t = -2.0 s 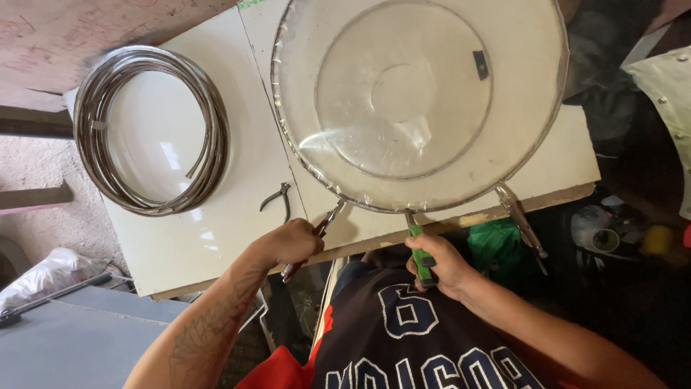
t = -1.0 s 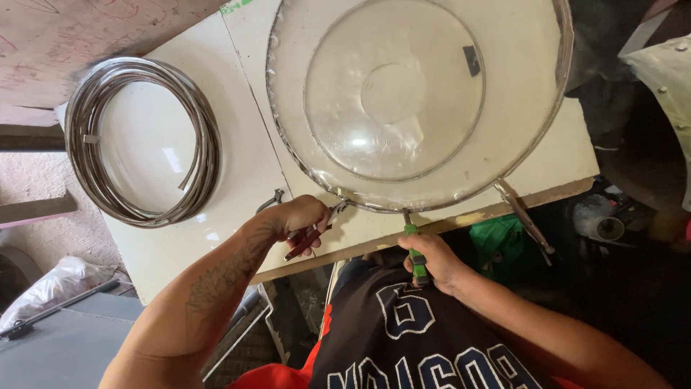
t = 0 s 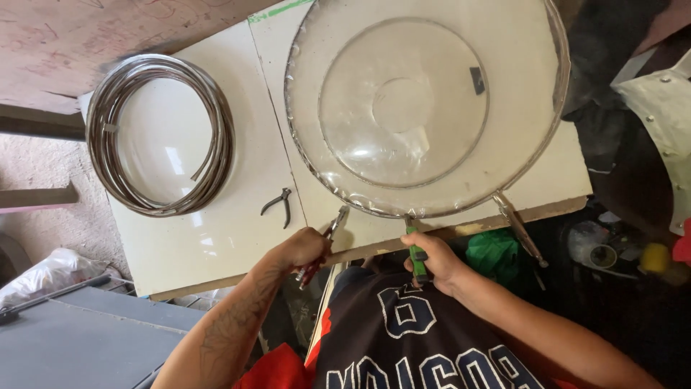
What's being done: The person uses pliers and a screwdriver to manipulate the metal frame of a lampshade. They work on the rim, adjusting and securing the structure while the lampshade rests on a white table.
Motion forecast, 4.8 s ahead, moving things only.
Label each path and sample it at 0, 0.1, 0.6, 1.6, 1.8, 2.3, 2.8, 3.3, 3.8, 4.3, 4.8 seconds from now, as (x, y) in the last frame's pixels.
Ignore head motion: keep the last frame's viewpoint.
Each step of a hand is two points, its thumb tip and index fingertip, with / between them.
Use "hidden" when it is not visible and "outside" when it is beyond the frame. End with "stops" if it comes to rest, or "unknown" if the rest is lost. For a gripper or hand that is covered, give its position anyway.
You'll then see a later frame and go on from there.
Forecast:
clear round lampshade with metal rim: (421, 94) (420, 93) (422, 95) (421, 94) (420, 94) (420, 94) (415, 95) (415, 94) (416, 94) (405, 97) (404, 101)
red-handled pliers: (326, 238) (313, 232) (308, 220) (325, 233) (333, 234) (345, 237) (356, 242) (364, 246) (343, 244) (310, 225) (310, 225)
green-handled pliers: (416, 251) (415, 251) (416, 252) (415, 250) (415, 250) (417, 250) (421, 251) (422, 253) (422, 253) (394, 258) (371, 253)
left hand: (325, 253)/(324, 258) (314, 247)/(313, 254) (311, 231)/(310, 234) (324, 245)/(322, 251) (328, 250)/(325, 252) (345, 254)/(344, 260) (353, 268)/(350, 270) (366, 265)/(362, 268) (347, 267)/(343, 268) (394, 258)/(389, 269) (378, 281)/(381, 278)
right hand: (399, 236)/(407, 247) (399, 236)/(406, 246) (399, 236)/(407, 246) (399, 235)/(409, 246) (401, 235)/(409, 247) (403, 235)/(407, 248) (411, 240)/(409, 250) (412, 240)/(409, 250) (411, 239)/(410, 250) (378, 248)/(379, 259) (402, 229)/(407, 243)

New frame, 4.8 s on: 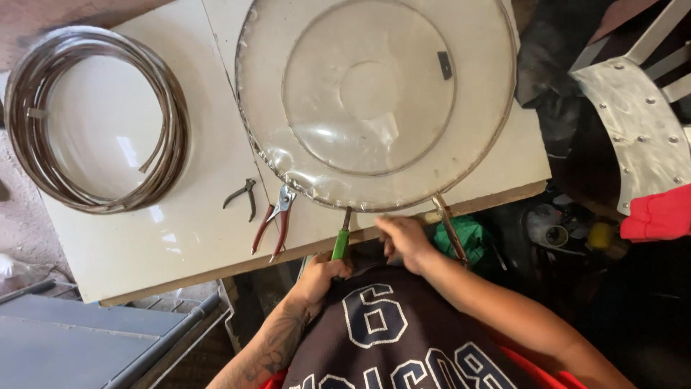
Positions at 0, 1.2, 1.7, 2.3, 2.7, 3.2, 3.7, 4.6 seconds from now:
red-handled pliers: (276, 216) (276, 216) (276, 216) (276, 216) (276, 216) (276, 216) (276, 216) (298, 250)
green-handled pliers: (341, 243) (361, 255) (361, 251) (369, 246) (369, 244) (371, 240) (380, 243) (397, 249)
silver locking pliers: (450, 229) (450, 229) (450, 229) (450, 229) (450, 229) (450, 229) (450, 229) (470, 234)
left hand: (349, 272)/(352, 269) (372, 273)/(367, 271) (371, 276)/(367, 272) (380, 269)/(376, 269) (383, 263)/(377, 269) (383, 248)/(380, 251) (379, 251)/(386, 236) (314, 264)/(299, 276)
right hand: (372, 218)/(377, 232) (378, 205)/(383, 229) (376, 204)/(382, 227) (376, 202)/(381, 230) (378, 203)/(383, 227) (385, 250)/(385, 249) (364, 276)/(371, 264) (384, 258)/(390, 275)

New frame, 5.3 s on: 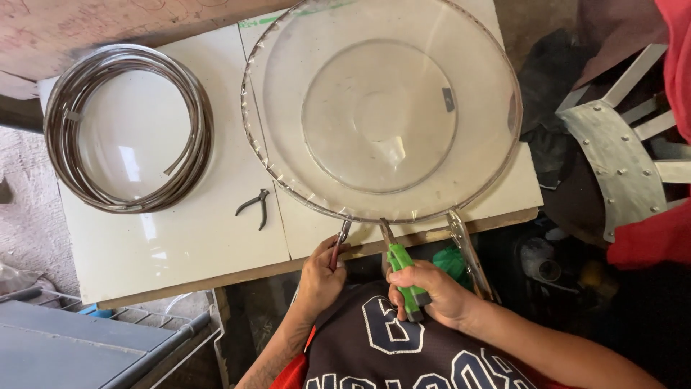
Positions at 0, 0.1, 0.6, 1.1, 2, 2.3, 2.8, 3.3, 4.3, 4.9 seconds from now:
red-handled pliers: (337, 250) (337, 249) (338, 248) (337, 247) (338, 253) (342, 249) (344, 251) (355, 253) stops
left hand: (338, 265)/(350, 248) (338, 264)/(350, 247) (340, 263)/(348, 243) (339, 264)/(349, 243) (340, 278)/(348, 270) (342, 267)/(348, 261) (343, 278)/(353, 259) (352, 279)/(342, 285) (351, 279)/(346, 285) (351, 284)/(350, 288)
right hand: (393, 280)/(395, 293) (394, 279)/(394, 291) (394, 277)/(391, 290) (393, 276)/(391, 290) (387, 276)/(384, 286) (387, 277)/(382, 285) (385, 279)/(382, 284) (385, 278)/(385, 287) (383, 281)/(383, 287) (392, 294)/(378, 278)

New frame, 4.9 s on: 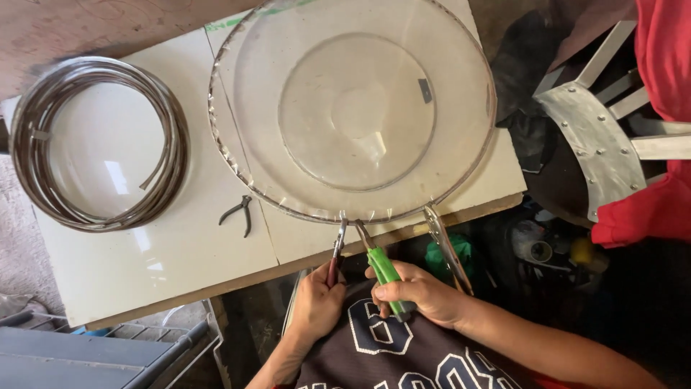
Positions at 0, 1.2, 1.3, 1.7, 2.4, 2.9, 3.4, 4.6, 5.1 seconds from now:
green-handled pliers: (381, 267) (412, 260) (413, 260) (411, 259) (396, 259) (390, 262) stops
silver locking pliers: (448, 250) (441, 238) (441, 238) (440, 237) (424, 236) stops
left hand: (339, 285)/(338, 290) (340, 286)/(337, 290) (340, 287)/(337, 290) (337, 285)/(345, 279) (343, 286)/(337, 290) (338, 275)/(339, 277) (343, 284)/(339, 288) (346, 282)/(353, 278) (347, 280)/(347, 282)
right hand: (379, 294)/(365, 279) (415, 279)/(395, 269) (412, 276)/(397, 271) (407, 275)/(397, 271) (392, 273)/(385, 273) (385, 275)/(379, 274) (383, 273)/(383, 276) (380, 274)/(381, 274) (387, 280)/(379, 274)

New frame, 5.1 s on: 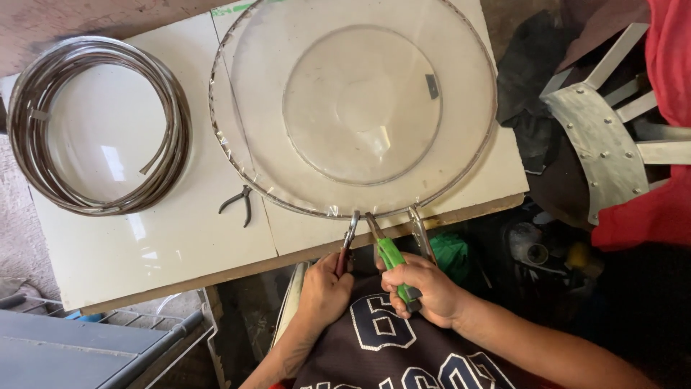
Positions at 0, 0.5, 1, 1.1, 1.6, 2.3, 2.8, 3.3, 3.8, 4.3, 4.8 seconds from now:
clear round lampshade with metal rim: (355, 100) (352, 99) (372, 93) (373, 96) (376, 91) (379, 90) (380, 90) (379, 91) (372, 91) stops
red-handled pliers: (347, 246) (350, 246) (372, 238) (372, 241) (379, 233) stops
green-handled pliers: (390, 257) (391, 255) (405, 255) (405, 259) (415, 250) (413, 247) (413, 240) (416, 243) (416, 250) (416, 245) (408, 245)
silver locking pliers: (422, 236) (430, 239) (475, 249) (475, 252) (486, 246) (489, 243) (491, 243) (489, 243) stops
left hand: (346, 275)/(347, 277) (347, 281)/(339, 286) (365, 281)/(358, 287) (365, 278)/(359, 285) (368, 276)/(365, 280) (371, 275)/(369, 279) (371, 274)/(368, 279) stops
right hand: (387, 276)/(379, 270) (390, 293)/(376, 260) (398, 294)/(388, 257) (404, 295)/(385, 250) (411, 279)/(403, 232) (408, 272)/(402, 221) (407, 260)/(398, 223) (407, 262)/(401, 223) (409, 280)/(400, 248) (410, 267)/(402, 229) (401, 271)/(393, 240)

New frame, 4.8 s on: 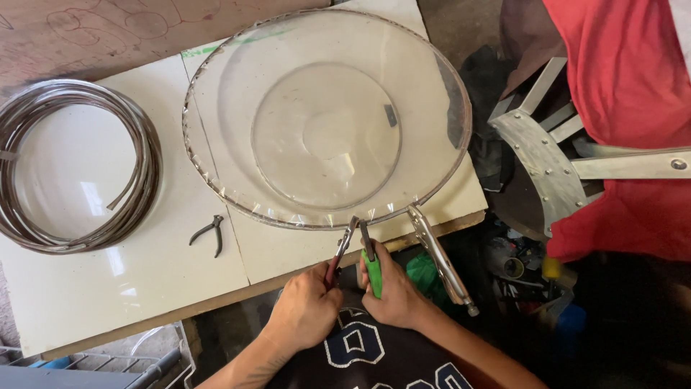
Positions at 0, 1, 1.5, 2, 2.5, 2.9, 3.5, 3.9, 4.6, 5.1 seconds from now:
red-handled pliers: (339, 254) (342, 256) (342, 255) (341, 253) (318, 262) (300, 267) (291, 249) (289, 244) (304, 242) (302, 242)
green-handled pliers: (371, 264) (387, 270) (391, 268) (389, 264) (393, 261) (397, 268) (400, 267) (402, 263) (405, 260) (399, 259)
silver locking pliers: (441, 258) (436, 261) (439, 259) (438, 256) (437, 260) (439, 259) (450, 258) (454, 254) stops
left hand: (330, 294)/(327, 297) (332, 295)/(329, 298) (333, 294)/(327, 299) (332, 293)/(327, 298) (314, 291)/(312, 292) (301, 291)/(308, 274) (294, 272)/(304, 262) (292, 273)/(293, 274) (301, 270)/(313, 255) (301, 267)/(304, 268)
right hand: (367, 290)/(357, 260) (382, 300)/(383, 245) (391, 300)/(389, 239) (383, 294)/(388, 240) (391, 292)/(394, 244) (393, 296)/(396, 244) (398, 296)/(380, 254) (399, 293)/(385, 238) (400, 292)/(385, 244) (396, 291)/(380, 238)

